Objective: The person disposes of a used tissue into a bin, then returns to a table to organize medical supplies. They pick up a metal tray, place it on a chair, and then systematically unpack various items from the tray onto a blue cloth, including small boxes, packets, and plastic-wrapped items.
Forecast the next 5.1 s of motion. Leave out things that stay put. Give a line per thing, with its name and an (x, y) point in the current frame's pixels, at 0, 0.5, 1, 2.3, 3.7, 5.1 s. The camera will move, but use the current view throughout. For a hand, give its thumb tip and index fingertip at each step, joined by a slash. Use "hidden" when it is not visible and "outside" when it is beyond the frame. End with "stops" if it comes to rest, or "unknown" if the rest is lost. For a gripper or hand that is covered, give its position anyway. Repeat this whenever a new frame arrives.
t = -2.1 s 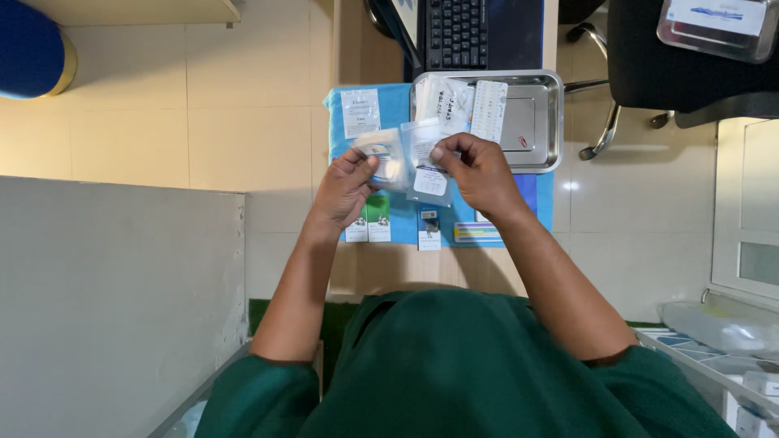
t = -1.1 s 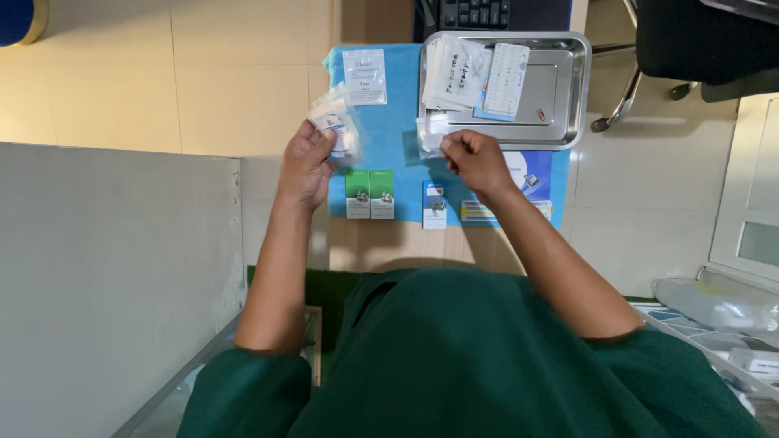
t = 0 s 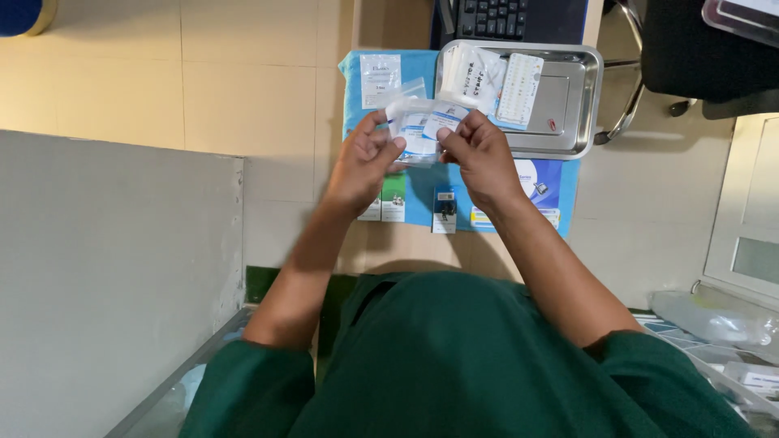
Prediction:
stack of small white and blue plastic packets: (420, 128) (447, 137) (452, 137) (422, 173) (368, 139) (371, 138)
clear zip bag labelled polyester strips: (475, 78) (475, 78) (475, 78) (475, 78) (475, 78) (505, 81)
left hand: (402, 141)/(398, 115) (425, 154)/(426, 129) (424, 151)/(433, 150) (421, 158)/(430, 133) (367, 139)/(361, 136) (588, 121)/(583, 114)
right hand: (441, 132)/(446, 133) (472, 141)/(468, 142) (474, 146)/(473, 147) (429, 215)/(437, 198) (491, 127)/(499, 103) (511, 109)/(513, 107)

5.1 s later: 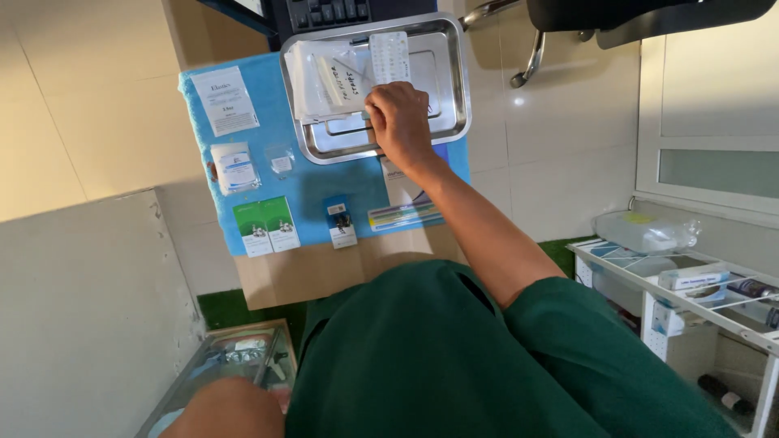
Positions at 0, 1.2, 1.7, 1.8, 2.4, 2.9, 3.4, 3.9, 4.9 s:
clear zip bag labelled polyester strips: (346, 83) (386, 150) (379, 189) (377, 198) (376, 216) (348, 206) (348, 229) (251, 196) (294, 186)
left hand: (337, 196)/(333, 186) (350, 145)/(356, 141) (343, 172)/(352, 169) (350, 185)/(357, 181) (369, 206)/(367, 198) (323, 193)/(323, 190) (332, 207)/(332, 210) (204, 188)/(216, 191) (260, 171)/(266, 177)
right hand: (368, 108)/(369, 107) (410, 179)/(410, 159) (403, 192)/(402, 178) (401, 193)/(399, 184) (378, 208)/(385, 205) (386, 194)/(387, 193) (361, 223)/(367, 219) (476, 101)/(486, 100) (406, 179)/(408, 174)

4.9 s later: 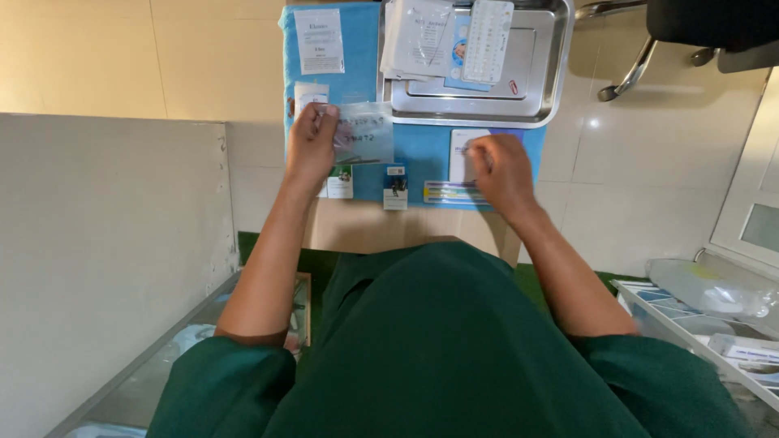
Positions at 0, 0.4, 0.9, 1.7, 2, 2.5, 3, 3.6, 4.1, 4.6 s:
clear zip bag labelled polyester strips: (363, 133) (321, 187) (342, 178) (437, 166) (448, 168) (422, 158) (401, 152) (397, 159) (379, 174) (315, 164)
small blue and white box: (396, 186) (389, 192) (383, 225) (390, 219) stops
pair of green and white boxes: (337, 181) (337, 181) (337, 181) (322, 167) (325, 170) (322, 213) (308, 232) stops
left hand: (335, 109)/(339, 116) (292, 154)/(304, 167) (310, 160)/(320, 166) (359, 172)/(292, 137) (353, 178)/(285, 143) (353, 213)/(288, 185) (391, 229)/(354, 194) (373, 222)/(363, 210) (366, 199)/(367, 160) (306, 177)/(295, 167)
right hand: (473, 151)/(476, 146) (399, 223)/(380, 165) (389, 254)/(378, 203) (450, 181)/(454, 177) (459, 184)/(463, 177) (436, 171)/(441, 164) (415, 163)/(417, 156) (412, 172)/(414, 165) (380, 208)/(370, 194) (404, 204)/(404, 197)

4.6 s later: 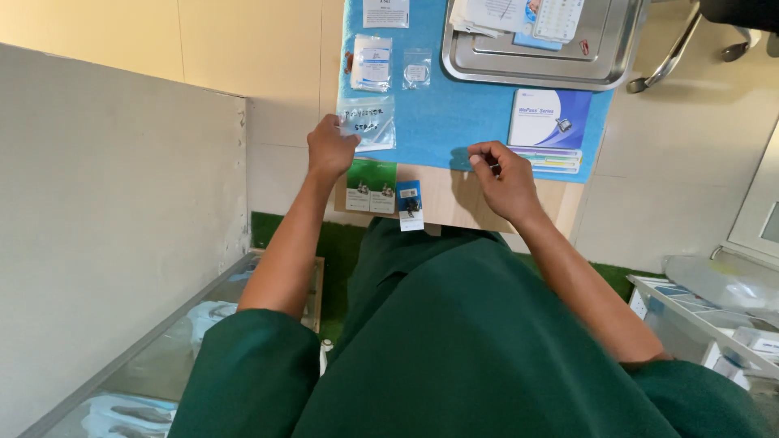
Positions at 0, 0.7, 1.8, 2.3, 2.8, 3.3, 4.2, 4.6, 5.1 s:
small blue and white box: (410, 204) (408, 206) (398, 198) (409, 195) hidden hidden hidden (415, 186) (415, 186)
pair of green and white boxes: (371, 186) (378, 192) (349, 179) (362, 183) (386, 177) stops
stack of white archwire packets: (489, 15) (489, 15) (489, 15) (489, 15) (489, 15) (489, 15) outside outside outside
left hand: (357, 136)/(345, 127) (388, 225)/(397, 156) (383, 224)/(406, 164) (405, 223)/(421, 161) (476, 187)/(483, 133) (502, 45)/outside (494, 5)/outside (531, 8)/outside outside
right hand: (473, 159)/(470, 153) (422, 229)/(410, 190) (412, 225)/(412, 172) (425, 212)/(431, 169) (508, 166)/(519, 135) (563, 69)/(581, 46) (553, 59)/(560, 27) (567, 10)/(573, 0) outside

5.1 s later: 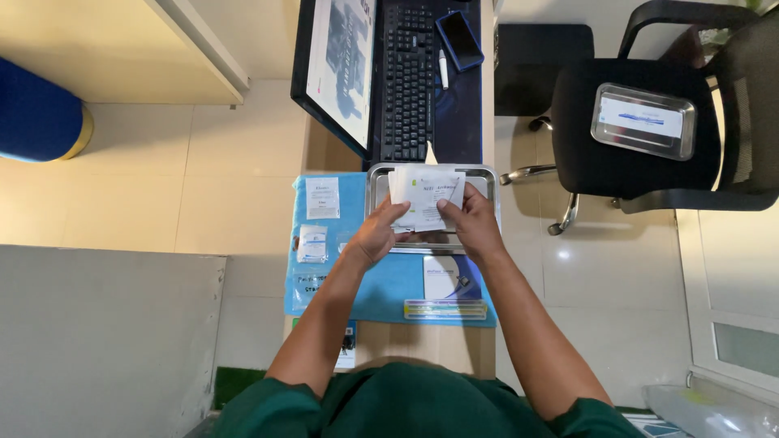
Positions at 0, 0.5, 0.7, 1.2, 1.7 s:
stack of white archwire packets: (426, 198) (415, 229) (408, 244) (429, 250) (440, 234)
single white packet with arch wire: hidden hidden (421, 215) (419, 199) (413, 197)
left hand: (406, 203)/(411, 187) (403, 232)/(412, 202) (350, 197)/(411, 199) (413, 226)/(418, 191) (406, 196)/(412, 192)
right hand: (439, 202)/(440, 188) (427, 235)/(425, 219) (430, 250)/(412, 227) (443, 248)/(436, 208) (455, 235)/(452, 215)

